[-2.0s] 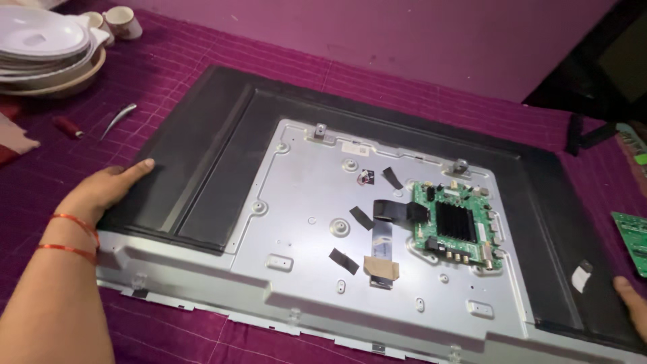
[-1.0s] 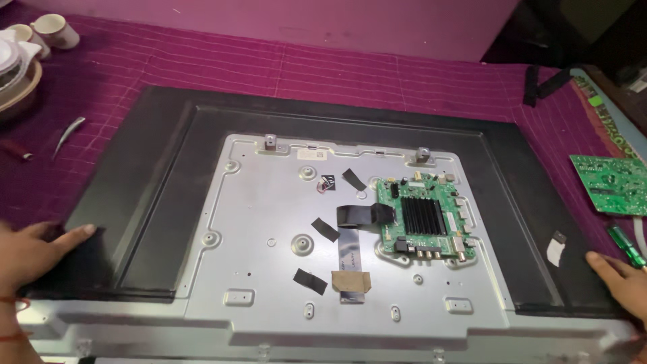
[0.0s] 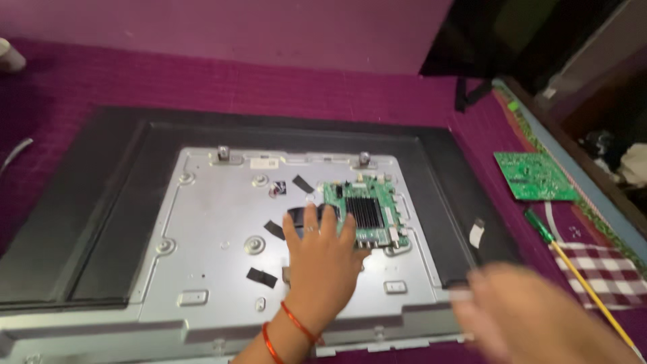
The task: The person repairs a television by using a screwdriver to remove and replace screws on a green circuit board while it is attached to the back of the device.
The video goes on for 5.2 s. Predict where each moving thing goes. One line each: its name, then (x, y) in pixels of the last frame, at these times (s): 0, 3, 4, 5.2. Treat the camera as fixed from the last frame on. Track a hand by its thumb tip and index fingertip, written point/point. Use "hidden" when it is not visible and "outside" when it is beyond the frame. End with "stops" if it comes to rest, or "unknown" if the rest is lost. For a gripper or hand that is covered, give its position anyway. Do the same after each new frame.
left hand: (364, 256)/(348, 219) (363, 260)/(356, 232) (375, 272)/(368, 227) (371, 273)/(363, 228)

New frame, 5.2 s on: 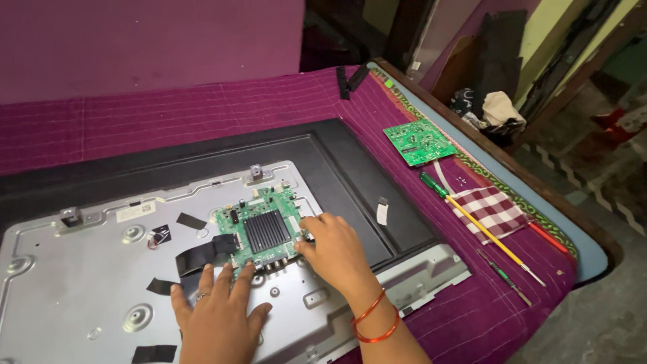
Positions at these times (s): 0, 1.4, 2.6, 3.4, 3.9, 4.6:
left hand: (266, 308)/(247, 262) (265, 305)/(248, 258) (257, 295)/(221, 252) (260, 297)/(229, 254) (269, 303)/(224, 258) (260, 300)/(226, 270)
right hand: (297, 245)/(303, 227) (309, 260)/(310, 228) (308, 245)/(314, 223) (306, 243)/(315, 225) stops

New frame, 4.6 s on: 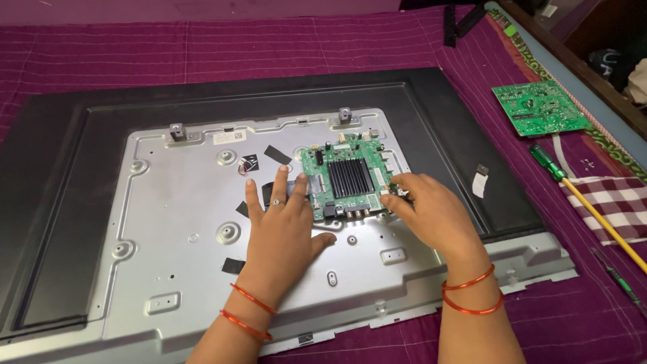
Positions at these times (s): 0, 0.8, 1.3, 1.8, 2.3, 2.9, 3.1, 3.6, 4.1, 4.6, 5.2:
left hand: (334, 242)/(305, 208) (332, 243)/(307, 211) (328, 222)/(323, 183) (351, 236)/(323, 186) (348, 236)/(324, 186) (368, 274)/(352, 205) (394, 305)/(384, 231) (388, 314)/(388, 240) (389, 320)/(389, 236) (384, 315)/(385, 236) (385, 311)/(384, 236)
right hand: (384, 197)/(396, 181) (383, 198)/(396, 183) (382, 199)/(394, 184) (383, 201)/(394, 187) (386, 201)/(396, 186) (417, 174)/(429, 157) (417, 178)/(419, 165) (406, 197)/(398, 188) (403, 196)/(395, 186) (405, 194)/(406, 179) (561, 219)/(571, 206)

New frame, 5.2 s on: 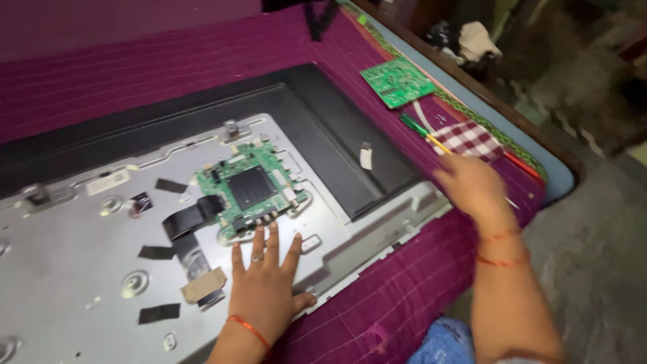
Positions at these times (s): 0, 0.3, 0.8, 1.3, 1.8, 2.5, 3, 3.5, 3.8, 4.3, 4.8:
small green-grip screwdriver with flat metal ends: (478, 211) (478, 211) (475, 200) (469, 196) (467, 198) (371, 209) (120, 240) (171, 241) (201, 226) (196, 225) (187, 224)
left hand: (315, 300)/(298, 231) (315, 305)/(299, 233) (317, 304)/(301, 234) (306, 301)/(280, 240) (302, 300)/(278, 241) (298, 302)/(272, 245) (289, 289)/(264, 246) (267, 248)/(263, 227) (263, 243)/(265, 239) (252, 232)/(250, 238) (250, 240)/(249, 233)
right hand: (435, 174)/(440, 162) (469, 201)/(476, 194) (479, 197)/(482, 192) (477, 192)/(482, 191) (479, 193)/(483, 192) (489, 170)/(491, 168) (284, 174)/(275, 166) (283, 186)/(272, 177) (279, 188)/(268, 180) (280, 194)/(271, 179) (285, 188)/(275, 173)

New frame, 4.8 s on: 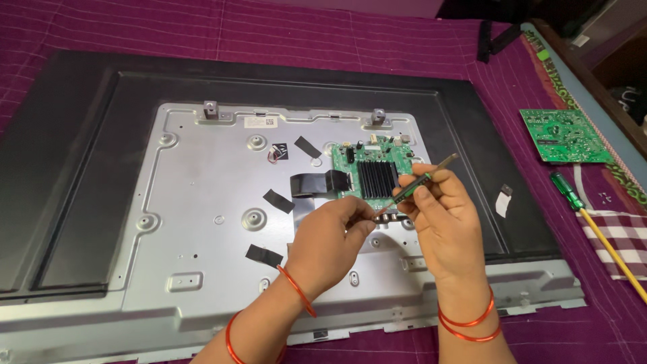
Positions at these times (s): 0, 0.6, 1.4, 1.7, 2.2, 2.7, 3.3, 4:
small green-grip screwdriver with flat metal ends: (412, 187) (412, 204) (405, 207) (388, 211) stops
left hand: (370, 223)/(369, 216) (366, 220)/(361, 219) (359, 253)/(338, 197) (360, 257)/(335, 201) stops
right hand: (423, 188)/(418, 170) (407, 210)/(399, 197) (398, 204)/(383, 193) (376, 210)/(370, 199) (373, 207)/(371, 197) (372, 208)/(370, 198) (374, 209)/(372, 200) (375, 210)/(378, 202)

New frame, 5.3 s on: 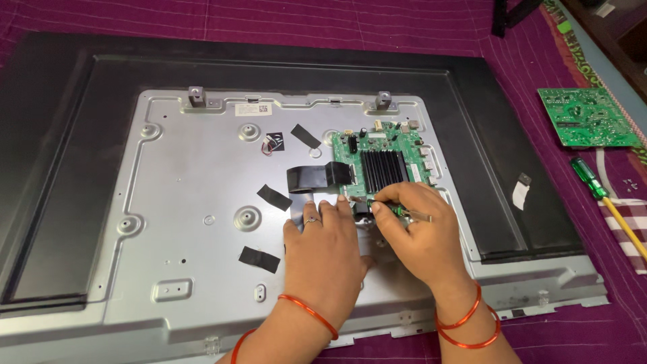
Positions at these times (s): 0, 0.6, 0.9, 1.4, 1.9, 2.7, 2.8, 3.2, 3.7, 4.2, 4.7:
small green-grip screwdriver with flat metal ends: (394, 208) (394, 208) (397, 207) (401, 208) (396, 209) (484, 189) (481, 193) (465, 202) (461, 178) (446, 171) (441, 178)
left hand: (368, 262)/(340, 196) (369, 263)/(341, 195) (370, 263)/(341, 195) (370, 263)/(341, 194) (370, 263)/(342, 194) (384, 267)/(370, 199) (387, 266)/(372, 198) (397, 258)/(377, 192) (422, 251)/(402, 193) (425, 263)/(407, 203) (423, 263)/(407, 207)
right hand: (377, 207)/(381, 201) (378, 207)/(382, 200) (381, 207)/(384, 200) (382, 206)/(386, 200) (379, 207)/(382, 202) (472, 179)/(470, 172) (469, 183)/(465, 179) (455, 200)/(448, 187) (453, 178)/(448, 164) (444, 172)/(436, 155) (440, 178)/(431, 166)

